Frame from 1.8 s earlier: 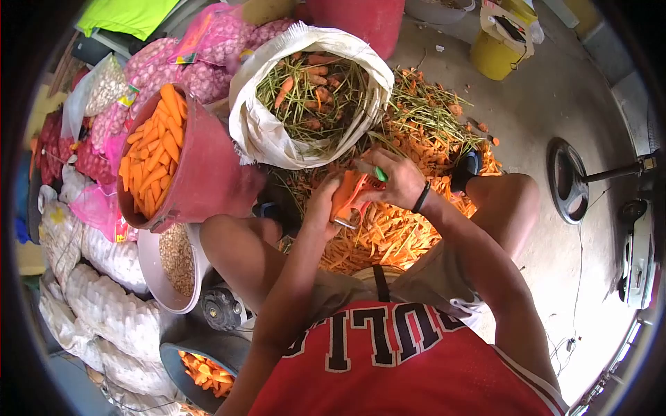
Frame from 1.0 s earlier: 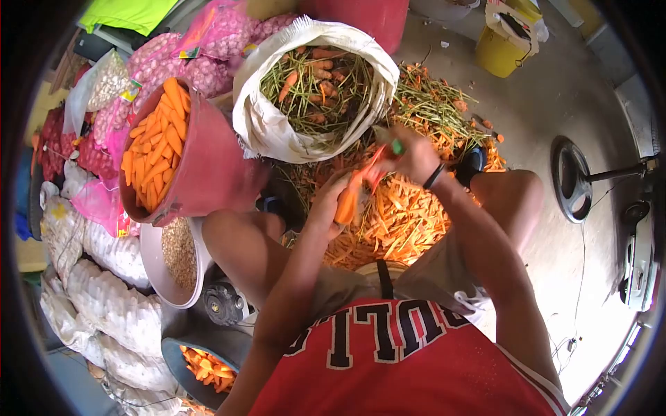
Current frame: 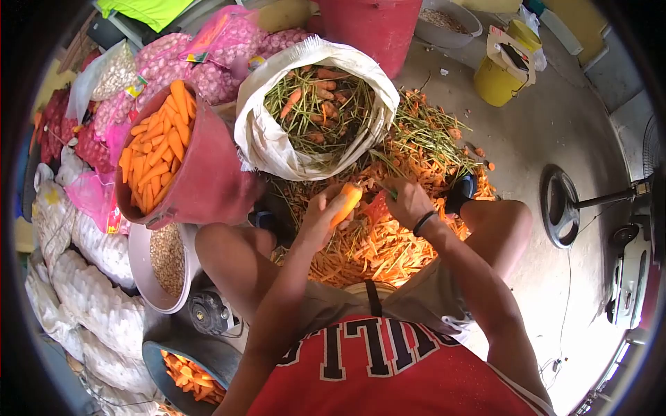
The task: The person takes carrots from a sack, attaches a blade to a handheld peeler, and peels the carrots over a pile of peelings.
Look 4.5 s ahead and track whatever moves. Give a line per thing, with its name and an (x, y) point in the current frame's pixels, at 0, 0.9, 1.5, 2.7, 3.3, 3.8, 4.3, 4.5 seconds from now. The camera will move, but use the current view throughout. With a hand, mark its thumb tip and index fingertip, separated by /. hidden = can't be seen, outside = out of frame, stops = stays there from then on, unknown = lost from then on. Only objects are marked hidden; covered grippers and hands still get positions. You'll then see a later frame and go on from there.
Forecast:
orange-red handheld peeler: (377, 207) (388, 242) (392, 222) (390, 214) (412, 232) (402, 226) (366, 226) (384, 239)
small green-handled knife: (387, 190) (377, 218) (378, 203) (390, 193) (393, 197) (396, 199) (376, 208) (382, 202)
carrot: (346, 204) (258, 150) hidden hidden hidden hidden hidden hidden
carrot: hidden hidden hidden (352, 203) (383, 203) (359, 207) (362, 205) (365, 210)
left hand: (345, 195)/(353, 190) (245, 138)/(261, 135) (336, 123)/(334, 127) (353, 188)/(358, 184) (394, 211)/(387, 197) (354, 210)/(354, 198) (367, 208)/(359, 203) (372, 214)/(367, 209)
right hand: (387, 193)/(385, 180) (389, 224)/(393, 226) (394, 204)/(390, 203) (395, 199)/(395, 193) (414, 220)/(427, 223) (405, 215)/(409, 212) (374, 215)/(376, 205) (378, 225)/(385, 220)

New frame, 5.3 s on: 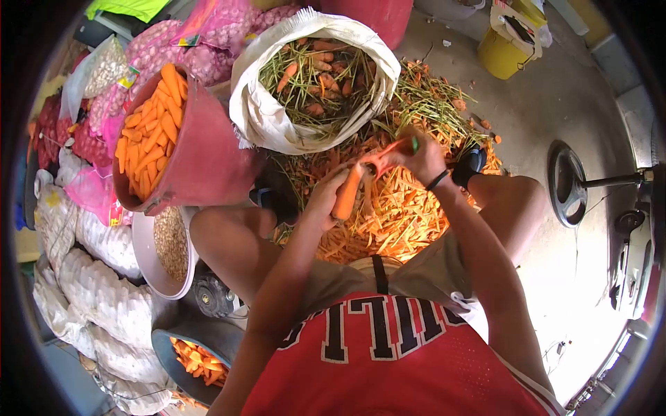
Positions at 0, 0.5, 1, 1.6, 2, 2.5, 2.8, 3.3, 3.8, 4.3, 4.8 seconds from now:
orange-red handheld peeler: (383, 158) (357, 201) (376, 165) (365, 188) (359, 197) (376, 161) (364, 184) (380, 152) (356, 194) (373, 167) (390, 184)
small green-handled knife: (413, 144) (382, 174) (403, 147) (386, 170) (382, 176) (405, 143) (386, 166) (410, 135) (378, 174) (398, 148) (394, 161)
carrot: (347, 193) (345, 189) (345, 200) (344, 191) (344, 191) (344, 202) (343, 196) (343, 199) (340, 191) (344, 203) (332, 184)
left hand: (347, 170)/(357, 165) (346, 165)/(357, 163) (348, 173)/(357, 172) (344, 168)/(354, 166) (343, 167)/(356, 167) (345, 174)/(355, 175) (346, 171)/(358, 173) (342, 174)/(353, 174) (339, 165)/(351, 165) (348, 176)/(357, 178) (322, 180)/(333, 161)
right hand: (386, 159)/(399, 133) (366, 190)/(375, 156) (379, 169)/(392, 141) (365, 190)/(371, 158) (361, 197)/(362, 164) (380, 163)/(394, 136) (366, 188)/(370, 153) (381, 155)/(394, 128) (359, 198)/(360, 164) (375, 167)/(382, 138) (390, 165)/(390, 157)

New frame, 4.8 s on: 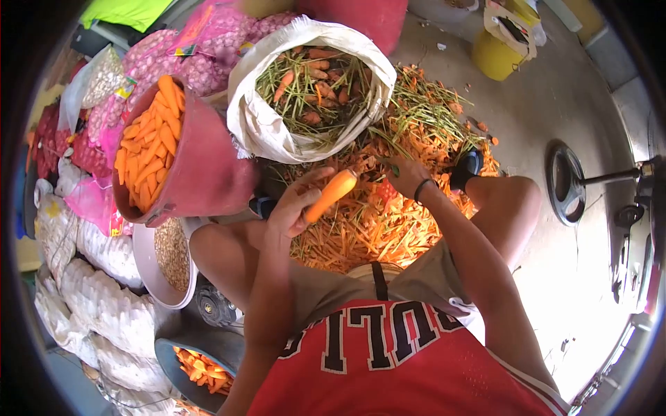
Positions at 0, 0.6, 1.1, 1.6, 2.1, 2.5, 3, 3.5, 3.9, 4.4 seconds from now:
orange-red handheld peeler: (388, 191) (359, 203) (384, 222) (376, 223) (375, 214) (377, 215) (376, 208) (389, 218) (352, 204) (385, 212)
small green-handled knife: (391, 168) (365, 181) hidden hidden hidden hidden hidden hidden (359, 180) hidden
carrot: (331, 194) (350, 179) (284, 157) hidden hidden hidden hidden hidden hidden hidden
carrot: hidden hidden hidden hidden hidden hidden (347, 122) (327, 174) (332, 176) (345, 176)
left hand: (321, 191)/(331, 171) (356, 180)/(353, 179) (280, 137)/(285, 141) (301, 94)/(303, 99) (370, 79)/(364, 80) (375, 81)/(355, 82) (342, 128)/(344, 129) (319, 184)/(318, 166) (335, 183)/(331, 180) (347, 180)/(347, 173)
right hand: (388, 172)/(388, 164) (367, 188)/(367, 177) (383, 209)/(395, 211) (376, 210)/(384, 208) (377, 201)/(376, 193) (384, 192)/(380, 191) (379, 192)/(367, 182) (388, 207)/(396, 203) (356, 186)/(357, 175) (384, 203)/(391, 193)

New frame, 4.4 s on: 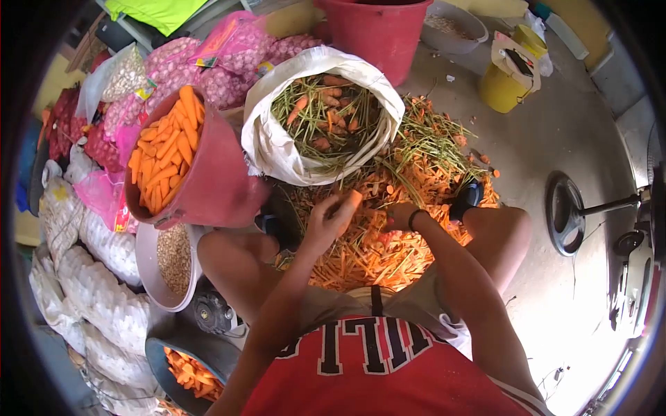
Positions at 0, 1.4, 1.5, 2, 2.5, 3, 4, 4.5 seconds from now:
orange-red handheld peeler: (384, 238) (377, 189) (358, 215) (362, 209) (373, 190) (367, 206) (356, 219) (360, 206)
small green-handled knife: hidden (410, 173) (383, 199) (389, 193) (404, 175) (392, 185) (378, 202) (390, 190)
carrot: (349, 202) (342, 227) (338, 220) (340, 228) (340, 228) (344, 233) (338, 223) (337, 222)
left hand: (350, 206)/(350, 199) (341, 206)/(349, 201) (341, 201)/(349, 196) (342, 208)/(351, 204) (340, 207)/(351, 205) (345, 209)/(351, 207) (341, 200)/(352, 200) (337, 200)/(349, 201)
right hand: (384, 230)/(391, 221) (385, 187)/(395, 165) (364, 214)/(370, 191) (369, 210)/(374, 184) (378, 195)/(387, 172) (373, 202)/(384, 170) (360, 223)/(360, 191) (367, 207)/(376, 178)

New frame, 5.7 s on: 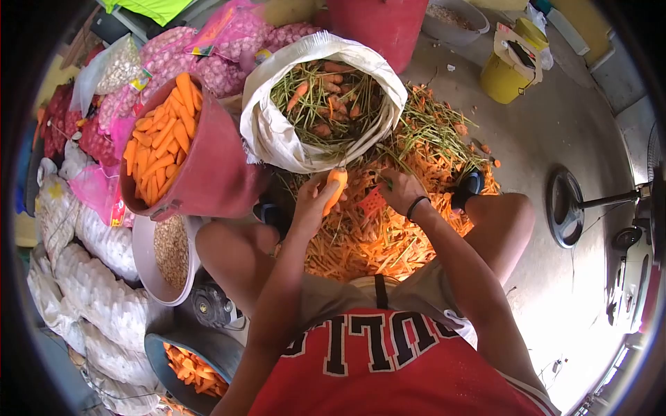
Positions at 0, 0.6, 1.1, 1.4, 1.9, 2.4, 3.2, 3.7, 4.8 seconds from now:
orange-red handheld peeler: (371, 203) (377, 210) (380, 228) (378, 243) (380, 228) (382, 231) (381, 199) (367, 212) (364, 210)
carrot: (333, 190) (366, 189) hidden hidden hidden hidden hidden hidden hidden
thick carrot: hidden hidden hidden hidden hidden hidden (344, 176) (361, 190) (347, 209)
left hand: (336, 183)/(339, 172) (374, 193)/(368, 186) (195, 87)/(210, 78) (338, 99)/(339, 100) (382, 97)/(379, 90) (384, 99)/(373, 85) (349, 172)/(347, 168) (367, 195)/(360, 187) (346, 186)/(357, 180)
right hand: (383, 185)/(382, 175) (385, 198)/(385, 189) (387, 216)/(375, 203) (382, 229)/(373, 228) (382, 209)/(372, 208) (383, 209)/(367, 201) (387, 185)/(384, 177) (373, 197)/(376, 185) (366, 210)/(372, 180)

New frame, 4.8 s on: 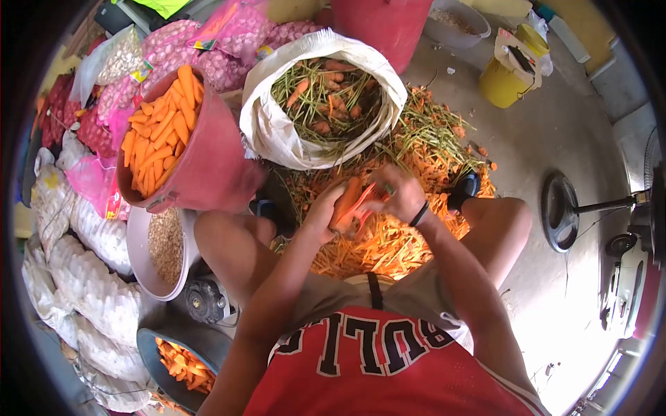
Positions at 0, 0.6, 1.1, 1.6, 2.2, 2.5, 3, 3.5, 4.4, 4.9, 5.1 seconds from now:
orange-red handheld peeler: (362, 206) (382, 173) (358, 212) (377, 183) (361, 206) (379, 180) (361, 209) (360, 208) (361, 203) (397, 188) (394, 200)
small green-handled knife: (388, 188) hidden hidden hidden (388, 193) (388, 193) (389, 192) (384, 194) (386, 192) (401, 174) (397, 180)
thick carrot: (346, 205) (344, 206) (343, 203) (342, 211) (342, 203) (343, 207) (344, 207) (342, 206) (340, 201) (345, 212) (349, 189)
left hand: (345, 182)/(355, 177) (344, 182)/(355, 180) (345, 177)/(358, 178) (345, 188)/(355, 188) (342, 180)/(354, 180) (343, 184)/(355, 187) (349, 182)/(361, 185) (341, 182)/(353, 182) (343, 177)/(356, 180) (358, 193)/(361, 183) (333, 180)/(341, 163)
right hand: (364, 206)/(371, 177) (385, 179)/(397, 154) (360, 212)/(373, 184) (378, 185)/(393, 158) (365, 207)/(375, 176) (381, 182)/(395, 160) (364, 207)/(375, 178) (362, 214)/(368, 182) (364, 205)/(374, 176) (396, 187)/(400, 170) (398, 188)/(398, 177)

